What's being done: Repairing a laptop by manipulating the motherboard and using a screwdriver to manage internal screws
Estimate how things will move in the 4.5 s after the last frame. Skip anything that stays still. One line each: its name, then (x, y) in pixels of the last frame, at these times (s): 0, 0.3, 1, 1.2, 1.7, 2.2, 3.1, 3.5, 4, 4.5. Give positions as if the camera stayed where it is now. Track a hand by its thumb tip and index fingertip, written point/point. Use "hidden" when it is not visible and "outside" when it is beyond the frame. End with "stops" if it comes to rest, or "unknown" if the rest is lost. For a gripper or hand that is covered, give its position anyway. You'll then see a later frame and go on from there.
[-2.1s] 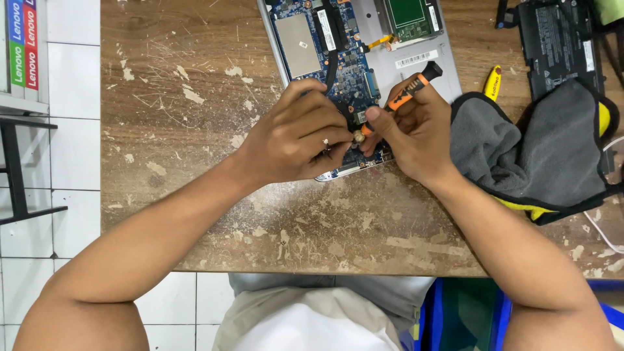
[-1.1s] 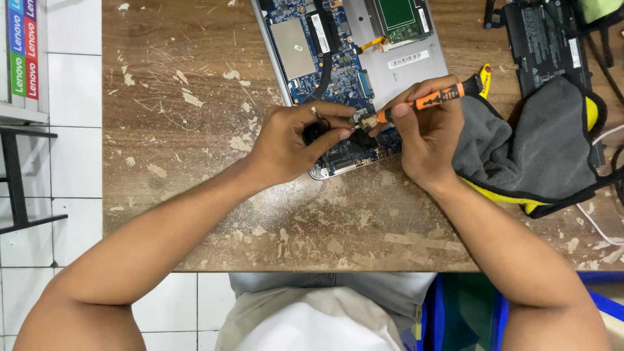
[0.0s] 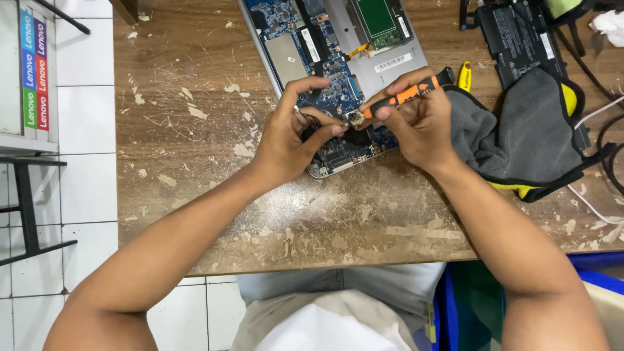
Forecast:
orange and black screwdriver: (400, 99) (406, 98) (406, 104) (405, 105) (405, 111) (403, 109) (405, 105) (400, 104) (398, 109) (356, 127)
left hand: (341, 129)/(327, 83) (345, 138)/(333, 85) (339, 131)/(326, 83) (338, 131)/(325, 85) (339, 129)/(323, 87) (337, 122)/(317, 90) (339, 125)/(319, 96) (334, 121)/(316, 104) (335, 133)/(331, 105) (298, 110)/(318, 109)
right hand: (379, 110)/(392, 95) (384, 105)/(400, 90) (379, 115)/(399, 99) (379, 114)/(398, 100) (378, 118)/(396, 107) (375, 117)/(396, 104) (379, 114)/(399, 102) (381, 107)/(400, 102) (369, 125)/(396, 97) (344, 151)/(370, 107)

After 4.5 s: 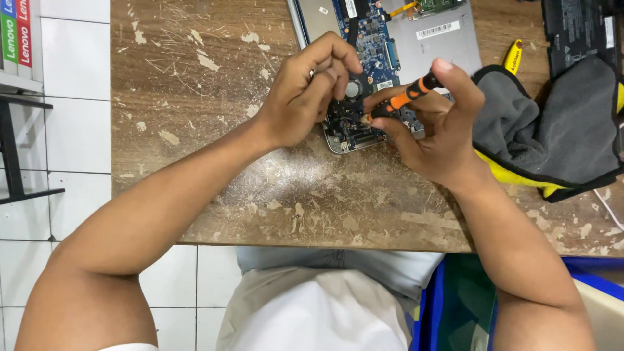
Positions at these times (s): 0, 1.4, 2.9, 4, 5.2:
orange and black screwdriver: (402, 98) (377, 110) (384, 106) (380, 97) (390, 106)
left hand: (329, 72)/(354, 73) (351, 120)/(345, 93) (348, 79)/(359, 80) (383, 97)/(395, 79) (389, 109)/(412, 97)
right hand: (378, 125)/(431, 75) (369, 124)/(396, 97) (360, 128)/(409, 91) (361, 120)/(367, 86) (374, 107)/(386, 103)

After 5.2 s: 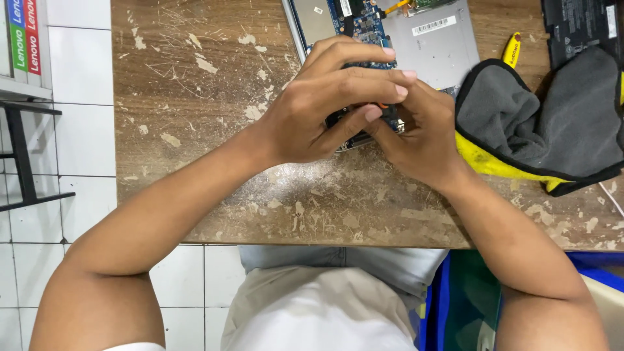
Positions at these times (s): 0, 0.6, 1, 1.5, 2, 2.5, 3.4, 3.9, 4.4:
orange and black screwdriver: (380, 105) (362, 97) (356, 100) (386, 85) (441, 59) (427, 77) (395, 93) (405, 83) (411, 79)
opened silver laptop with exposed blue motherboard: (376, 26) (376, 26) (376, 26) (376, 26) (376, 26) (365, 29) (360, 24) (356, 24) (354, 23)
left hand: (377, 109)/(399, 97) (364, 112)/(375, 87) (378, 127)/(367, 82) (363, 112)/(366, 43) (350, 79)/(371, 85) (348, 103)/(342, 100) (322, 108)/(339, 97) (298, 98)/(325, 92) (306, 79)/(295, 72)
right hand: (366, 107)/(378, 102) (357, 111)/(352, 101) (357, 116)/(350, 102) (365, 108)/(359, 88) (429, 74)/(441, 54) (407, 104)/(472, 46) (380, 114)/(432, 60) (394, 97)/(456, 43) (399, 93)/(465, 41)

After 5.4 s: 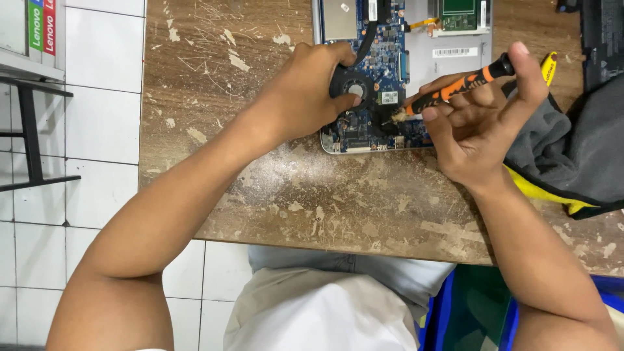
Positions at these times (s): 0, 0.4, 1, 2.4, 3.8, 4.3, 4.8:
orange and black screwdriver: (452, 90) (432, 108) (412, 125) (430, 119) (401, 128) stops
opened silver laptop with exposed blue motherboard: (399, 39) (408, 95) (407, 105) stops
left hand: (355, 108)/(356, 68) (363, 141)/(365, 125) (364, 143)/(366, 133) (359, 143)/(357, 132) (362, 144)/(365, 130) (419, 157)/(431, 107) (417, 157)/(431, 102)
right hand: (434, 103)/(510, 61) (411, 127)/(474, 95) (400, 136)/(442, 107) (413, 134)/(470, 112) (382, 147)/(417, 108) (392, 146)/(404, 112) (395, 149)/(408, 111)

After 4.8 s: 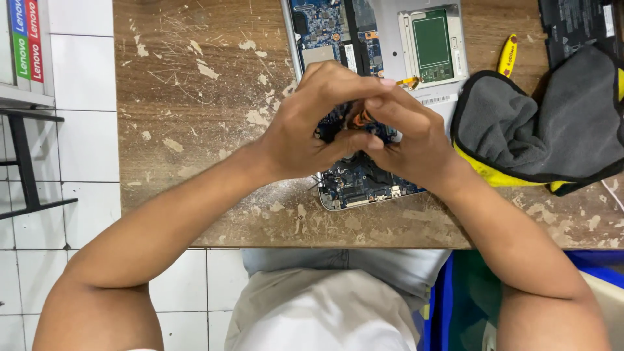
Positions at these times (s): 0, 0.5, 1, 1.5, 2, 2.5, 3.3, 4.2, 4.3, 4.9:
orange and black screwdriver: (361, 117) (366, 113) (363, 120) (363, 120) (345, 128) (356, 132) (362, 116) (350, 105) (356, 92) (353, 90)
left hand: (376, 144)/(381, 88) (344, 112)/(352, 60) (344, 95)/(361, 72) (337, 85)/(355, 73) (345, 117)/(361, 97) (331, 132)/(354, 106) (327, 136)/(352, 112) (322, 100)/(339, 102) (324, 95)/(348, 94) (322, 94)/(342, 97)
right hand: (363, 139)/(369, 101) (364, 128)/(376, 95) (354, 135)/(372, 103) (341, 131)/(375, 107) (342, 139)/(344, 122) (356, 144)/(358, 120) (352, 139)/(372, 97) (347, 119)/(356, 87) (345, 109)/(358, 68) (338, 115)/(359, 69)

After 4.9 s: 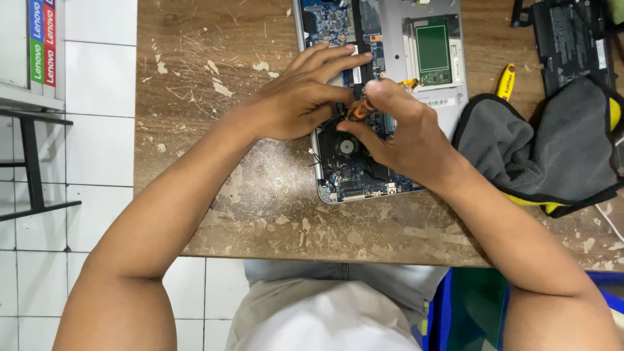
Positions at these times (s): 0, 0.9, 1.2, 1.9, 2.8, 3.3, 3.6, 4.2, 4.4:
right hand: (344, 133)/(366, 92) (344, 130)/(376, 92) (348, 129)/(378, 88) (355, 128)/(367, 83) (350, 129)/(369, 82) (352, 128)/(372, 74) (347, 132)/(369, 89) (353, 127)/(371, 85) (347, 133)/(361, 92)

